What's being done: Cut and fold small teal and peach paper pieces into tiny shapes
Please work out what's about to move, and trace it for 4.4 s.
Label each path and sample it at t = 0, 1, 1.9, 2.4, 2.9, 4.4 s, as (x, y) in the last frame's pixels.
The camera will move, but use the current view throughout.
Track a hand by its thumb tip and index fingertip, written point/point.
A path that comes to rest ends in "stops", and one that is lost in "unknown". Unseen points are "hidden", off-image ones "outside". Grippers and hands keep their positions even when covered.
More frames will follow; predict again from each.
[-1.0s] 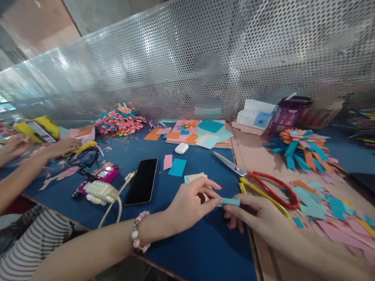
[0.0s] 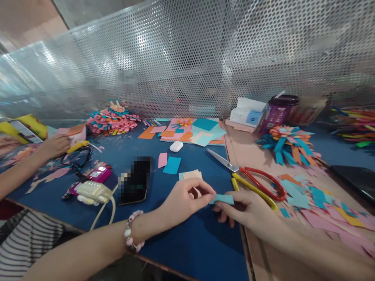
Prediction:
small light teal folding paper: (223, 199) (231, 202) (221, 194) (221, 189) (222, 197) (213, 194)
left hand: (215, 197)/(215, 196) (220, 201)/(221, 201) (216, 190)/(217, 195) (215, 195)/(220, 191) (221, 204)/(222, 191) (213, 193)/(214, 189)
right hand: (216, 202)/(216, 211) (213, 209)/(220, 216) (215, 201)/(221, 214) (221, 194)/(220, 207) (214, 202)/(219, 203) (220, 193)/(217, 194)

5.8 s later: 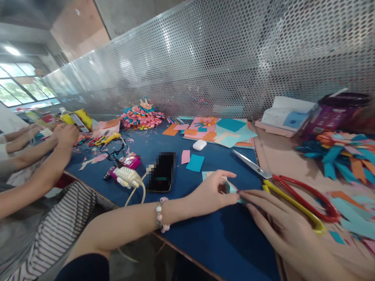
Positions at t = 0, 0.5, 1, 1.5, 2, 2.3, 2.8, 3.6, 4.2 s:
small light teal folding paper: (234, 191) (238, 193) (240, 188) (245, 192) (250, 195) (253, 195) (252, 192) (251, 198) (252, 200)
left hand: (242, 200)/(239, 178) (243, 199)/(237, 173) (246, 198)/(239, 188) (244, 197)/(243, 190) (248, 199)/(251, 196) (248, 201)/(255, 198) (242, 197)/(253, 196) stops
right hand: (250, 207)/(240, 197) (247, 199)/(246, 199) (246, 197)/(246, 201) (249, 195)/(248, 207) (251, 197)/(251, 214) (252, 197)/(252, 214) (250, 197)/(258, 221) (247, 202)/(257, 219) (248, 202)/(254, 216)

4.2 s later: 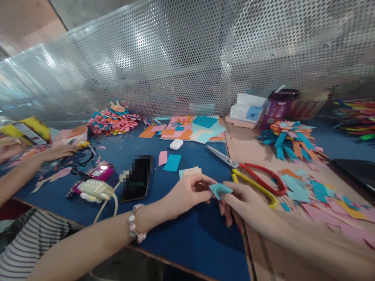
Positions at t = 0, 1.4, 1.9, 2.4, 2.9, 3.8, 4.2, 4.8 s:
left hand: (216, 195)/(219, 187) (223, 199)/(213, 178) (225, 204)/(220, 185) (222, 197)/(221, 199) (218, 189)/(226, 184) (219, 192)/(222, 194) (216, 183)/(218, 188) (222, 201)/(227, 189)
right hand: (216, 192)/(222, 204) (224, 191)/(219, 189) (225, 193)/(223, 195) (223, 193)/(219, 192) (223, 193)/(219, 194) (224, 189)/(228, 183) (223, 191)/(222, 190) (226, 185)/(225, 189)

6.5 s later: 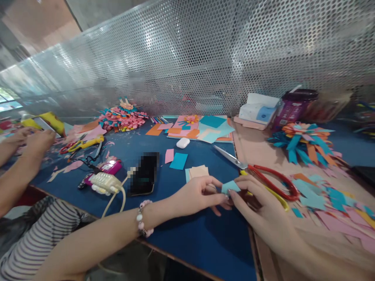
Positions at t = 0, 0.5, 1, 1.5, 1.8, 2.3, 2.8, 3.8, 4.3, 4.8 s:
small light teal folding paper: (230, 188) (228, 188) (226, 188) (221, 187) (221, 188) (220, 186) (224, 191) (227, 199) (228, 198) (225, 190)
left hand: (230, 198)/(230, 194) (227, 187)/(228, 194) (226, 187)/(227, 194) (221, 184)/(221, 190) (220, 181)/(223, 189) (223, 187)/(226, 189) (225, 192)/(229, 194) (228, 202)/(229, 200) (227, 198)/(227, 198) (225, 190)/(225, 189)
right hand: (232, 191)/(231, 196) (230, 191)/(231, 192) (230, 193)/(229, 191) (231, 198)/(223, 192) (231, 203)/(220, 192) (235, 198)/(227, 192) (230, 191)/(226, 188) (232, 198)/(232, 201) (230, 192)/(230, 200) (231, 189)/(229, 186)

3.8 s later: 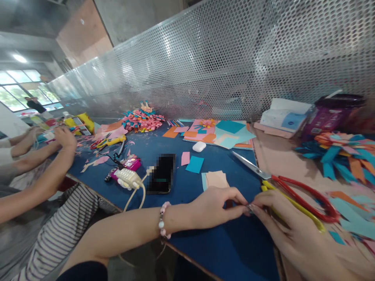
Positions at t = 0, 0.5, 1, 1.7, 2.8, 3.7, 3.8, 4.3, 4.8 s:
small light teal folding paper: (248, 208) (249, 208) (246, 199) (245, 199) (249, 203) (244, 189) (244, 189) (245, 196) (242, 198)
left hand: (250, 212)/(250, 210) (249, 208)/(248, 208) (247, 199)/(246, 198) (246, 196)/(244, 198) (249, 205)/(247, 206) (242, 190)/(237, 190) (241, 189)/(236, 189) (248, 199)/(245, 196) (246, 194)/(242, 195)
right hand: (255, 208)/(255, 211) (252, 201)/(252, 210) (253, 198)/(251, 195) (253, 197)/(250, 200) (253, 197)/(252, 204) (258, 200)/(248, 189) (259, 200)/(247, 189) (255, 198)/(253, 200) (257, 200)/(247, 195)

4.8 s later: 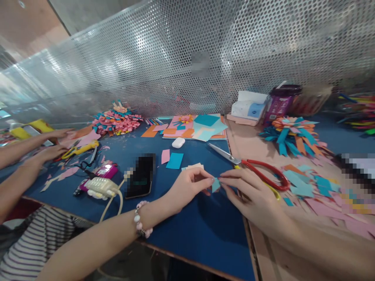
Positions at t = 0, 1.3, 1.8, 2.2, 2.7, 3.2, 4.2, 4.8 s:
left hand: (218, 181)/(216, 183) (217, 183)/(217, 185) (216, 183)/(216, 186) (215, 183)/(215, 187) (215, 181)/(215, 184) (213, 178)/(213, 182) (217, 182)/(216, 186) (218, 186)/(215, 190)
right hand: (228, 184)/(220, 182) (230, 191)/(221, 186) (230, 192)/(222, 188) (229, 199)/(218, 191) (229, 200)/(217, 190) (227, 185)/(232, 183) (222, 184)/(228, 195) (223, 182)/(228, 196)

